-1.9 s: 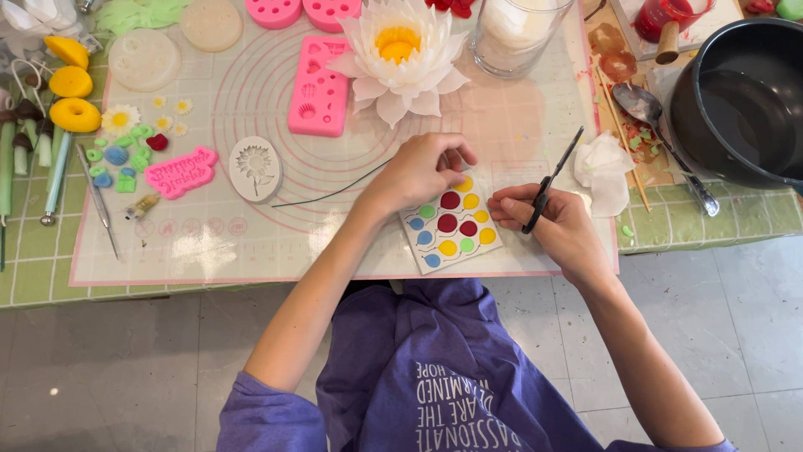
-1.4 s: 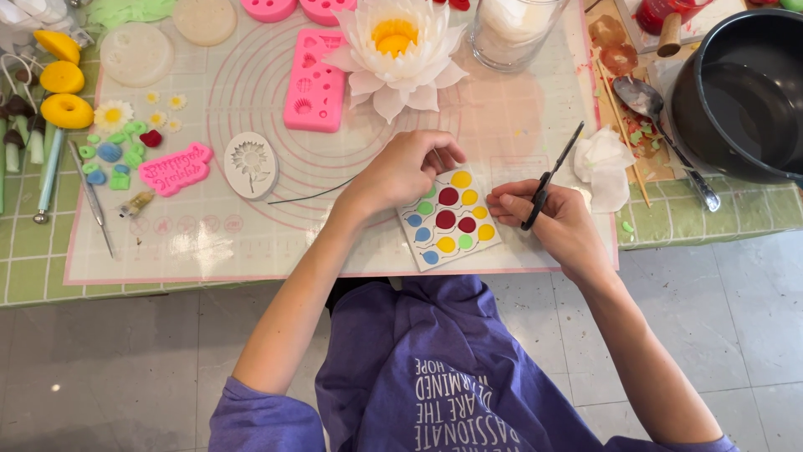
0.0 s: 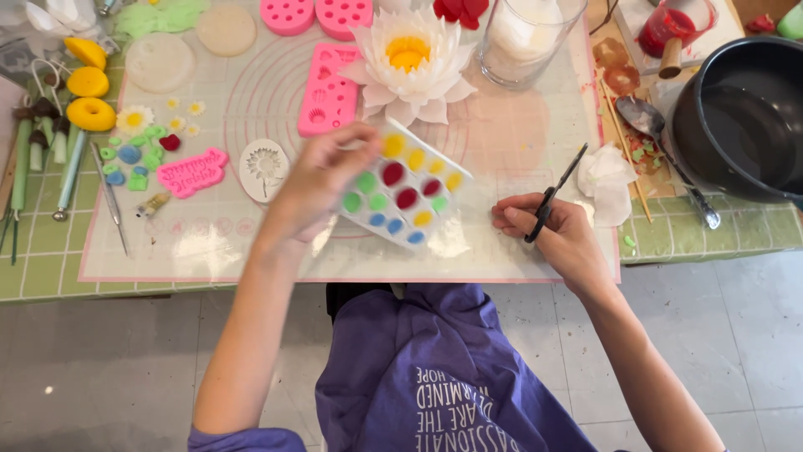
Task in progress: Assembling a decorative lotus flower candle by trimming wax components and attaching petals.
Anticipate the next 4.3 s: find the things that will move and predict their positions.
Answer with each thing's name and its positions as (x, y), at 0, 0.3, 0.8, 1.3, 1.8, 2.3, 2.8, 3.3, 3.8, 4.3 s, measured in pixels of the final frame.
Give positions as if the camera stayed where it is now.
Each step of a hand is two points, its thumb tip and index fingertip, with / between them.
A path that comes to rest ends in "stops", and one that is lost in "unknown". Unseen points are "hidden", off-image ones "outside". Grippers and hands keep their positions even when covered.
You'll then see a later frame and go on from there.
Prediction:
white balloon mold with colored wax: (399, 185) (245, 96) (190, 68) (261, 85) (256, 93) (244, 96) (228, 100) stops
black-handled scissors: (551, 198) (552, 197) (557, 200) (553, 199) (551, 205) (558, 215) (467, 289) (285, 228) (332, 214) (317, 222)
left hand: (380, 154)/(389, 146) (173, 68)/(202, 56) (125, 41)/(143, 37) (221, 52)/(229, 62) (221, 57)/(220, 76) (301, 101)/(301, 74) (507, 365)/(482, 286) (276, 246)/(273, 232) (311, 229)/(311, 207) (289, 233)/(292, 212)
right hand: (511, 213)/(500, 207) (514, 211)/(504, 205) (521, 214)/(510, 209) (515, 214)/(503, 209) (513, 219)/(502, 214) (514, 231)/(503, 219) (452, 317)/(443, 294) (564, 235)/(552, 219) (556, 248)/(545, 232) (501, 233)/(489, 219)

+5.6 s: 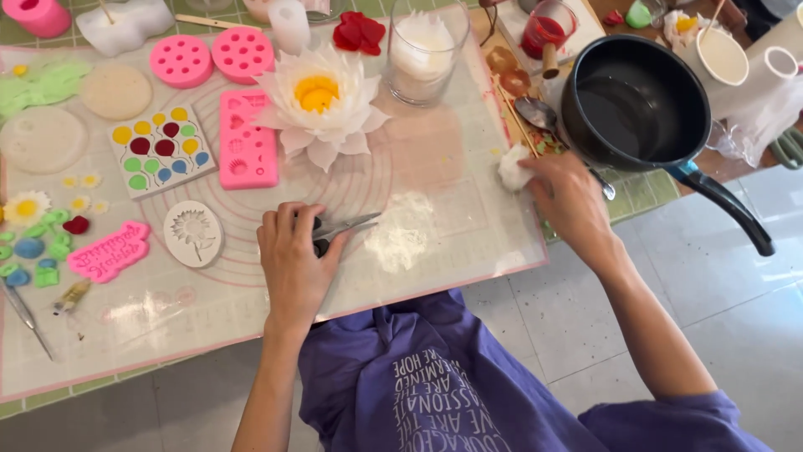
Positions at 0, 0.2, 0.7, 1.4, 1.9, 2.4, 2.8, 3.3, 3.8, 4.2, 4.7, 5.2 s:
black-handled scissors: (331, 232) (343, 230) (343, 230) (345, 226) (348, 228) (359, 227) stops
crumpled white tissue: (516, 168) (493, 145) (508, 135) (494, 127) (522, 122) (535, 120) stops
white lotus candle with yellow center: (319, 104) (319, 104) (319, 104) (319, 104) (319, 104) (319, 104) (335, 103) (346, 98) (380, 96) (406, 97) (445, 117) (475, 145)
left hand: (345, 236)/(321, 209) (352, 236)/(332, 211) (353, 235)/(335, 212) (359, 234)/(338, 209) (367, 233)/(337, 208) (270, 160)/(286, 151) (290, 137)/(287, 134) (283, 118)/(303, 107) (290, 120)/(332, 109) (322, 132)/(363, 118) (362, 122)/(379, 115) (420, 91)/(436, 88)
right hand: (534, 188)/(524, 164) (508, 157)/(511, 145) (532, 141)/(522, 131) (442, 181)/(437, 153) (521, 140)/(512, 126) (446, 89)/(411, 107) (418, 75)/(382, 101) (412, 62)/(359, 93) (448, 79)/(391, 86) (455, 111)/(434, 75) (467, 117)/(441, 113) (474, 127)/(445, 124)

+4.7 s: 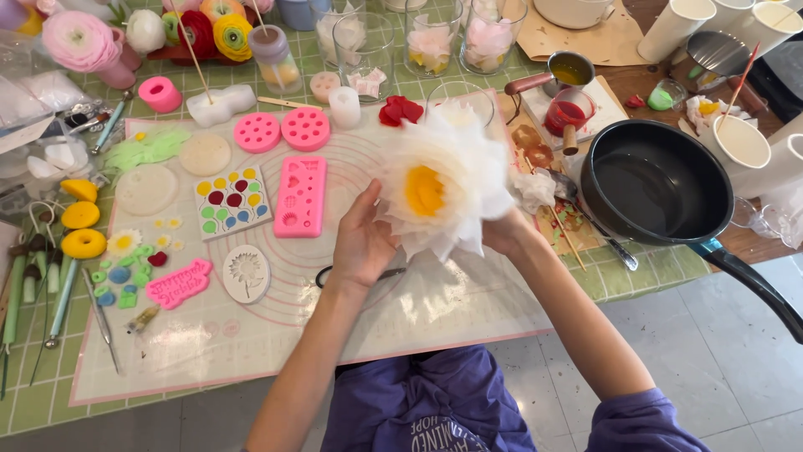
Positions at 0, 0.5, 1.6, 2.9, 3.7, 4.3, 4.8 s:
white lotus candle with yellow center: (439, 186) (465, 211) (471, 213) (487, 194) (529, 185) (536, 199) (490, 228)
left hand: (371, 185)/(387, 180) (419, 163)/(437, 159) (446, 226)/(458, 202) (420, 134)/(449, 143) (465, 141)/(472, 131) (466, 167)/(481, 162) (478, 76)/(477, 65)
right hand: (469, 182)/(446, 177) (476, 191)/(450, 186) (473, 201)/(472, 159) (513, 179)/(477, 170) (547, 190)/(515, 171) (547, 192)/(513, 179) (508, 200)/(482, 197)

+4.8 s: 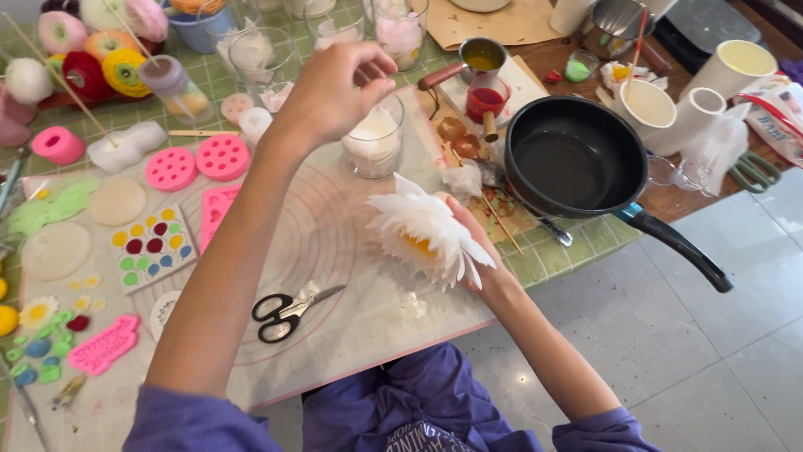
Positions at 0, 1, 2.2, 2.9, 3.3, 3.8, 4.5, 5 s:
white lotus candle with yellow center: (428, 235) (428, 258) (456, 216) (433, 234) (424, 236) (387, 216) (419, 242) (415, 240)
white wax petal: hidden hidden (379, 109) (393, 83) (547, 123) (551, 157) (557, 200) (431, 182)
left hand: (392, 83)/(390, 72) (364, 120)/(373, 118) (361, 109)/(369, 92) (392, 81)/(398, 67) (539, 111)/(555, 103) (561, 165)/(566, 168) (556, 192)/(564, 192) (429, 174)/(437, 166)
right hand: (451, 200)/(427, 200) (439, 253)/(435, 222) (486, 209)/(462, 203) (463, 206)/(441, 188) (443, 214)/(415, 211) (435, 240)/(411, 241) (433, 227)/(414, 227) (436, 218)/(412, 204)

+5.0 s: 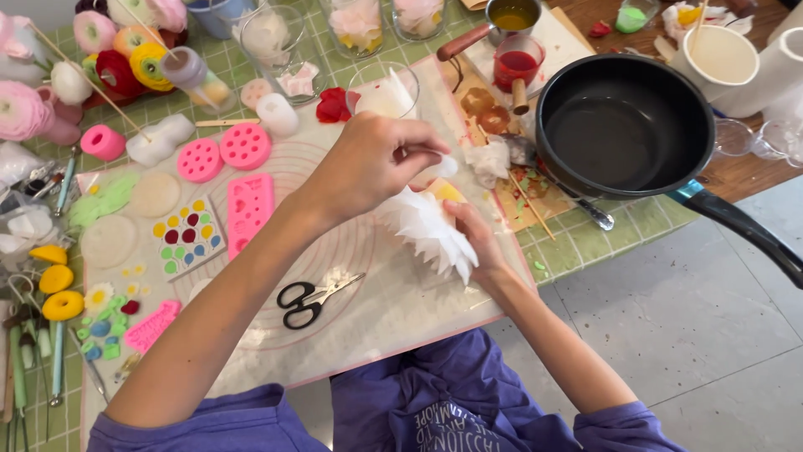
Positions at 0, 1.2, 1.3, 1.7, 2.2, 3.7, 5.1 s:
white lotus candle with yellow center: (429, 226) (424, 240) (425, 239) (429, 239) (437, 242) (433, 236) (434, 235)
white wax petal: (435, 168) (409, 216) (410, 216) (419, 220) (424, 226) (412, 214) hidden
left hand: (432, 160)/(441, 150) (403, 213)/(417, 201) (405, 211)/(419, 199) (419, 214)/(422, 199) (420, 221)/(424, 205) (411, 202)/(432, 198) (413, 176)/(445, 179)

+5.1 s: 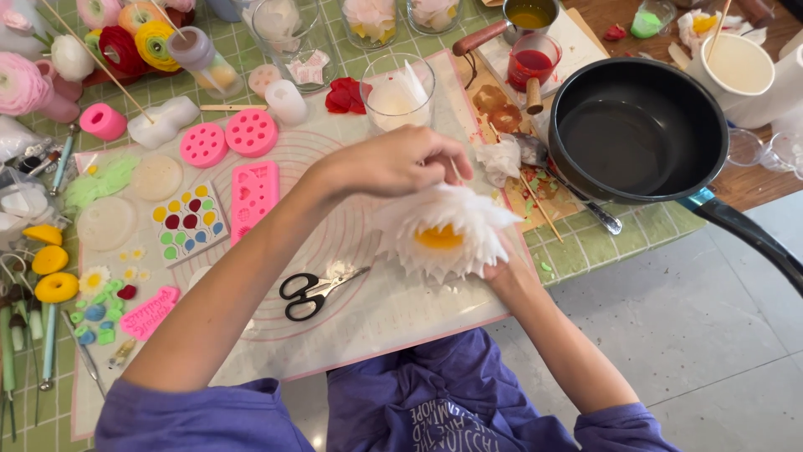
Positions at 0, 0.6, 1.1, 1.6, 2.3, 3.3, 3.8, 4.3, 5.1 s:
white lotus candle with yellow center: (444, 231) (458, 207) (467, 207) (448, 226) (450, 235) (464, 204) (466, 203) (490, 184) (466, 228)
left hand: (431, 170)/(463, 175) (454, 128)/(464, 145) (451, 129)/(468, 146) (439, 130)/(460, 150) (458, 202)/(453, 198) (498, 157)/(492, 160) (488, 159)/(489, 157) (452, 89)/(466, 98) (466, 189)/(479, 173)
right hand: (471, 193)/(440, 190) (503, 203)/(477, 191) (495, 198)/(465, 190) (479, 193)/(457, 189) (476, 192)/(439, 199) (500, 193)/(468, 186) (498, 192)/(466, 184) (512, 173)/(472, 158) (506, 203)/(476, 198)

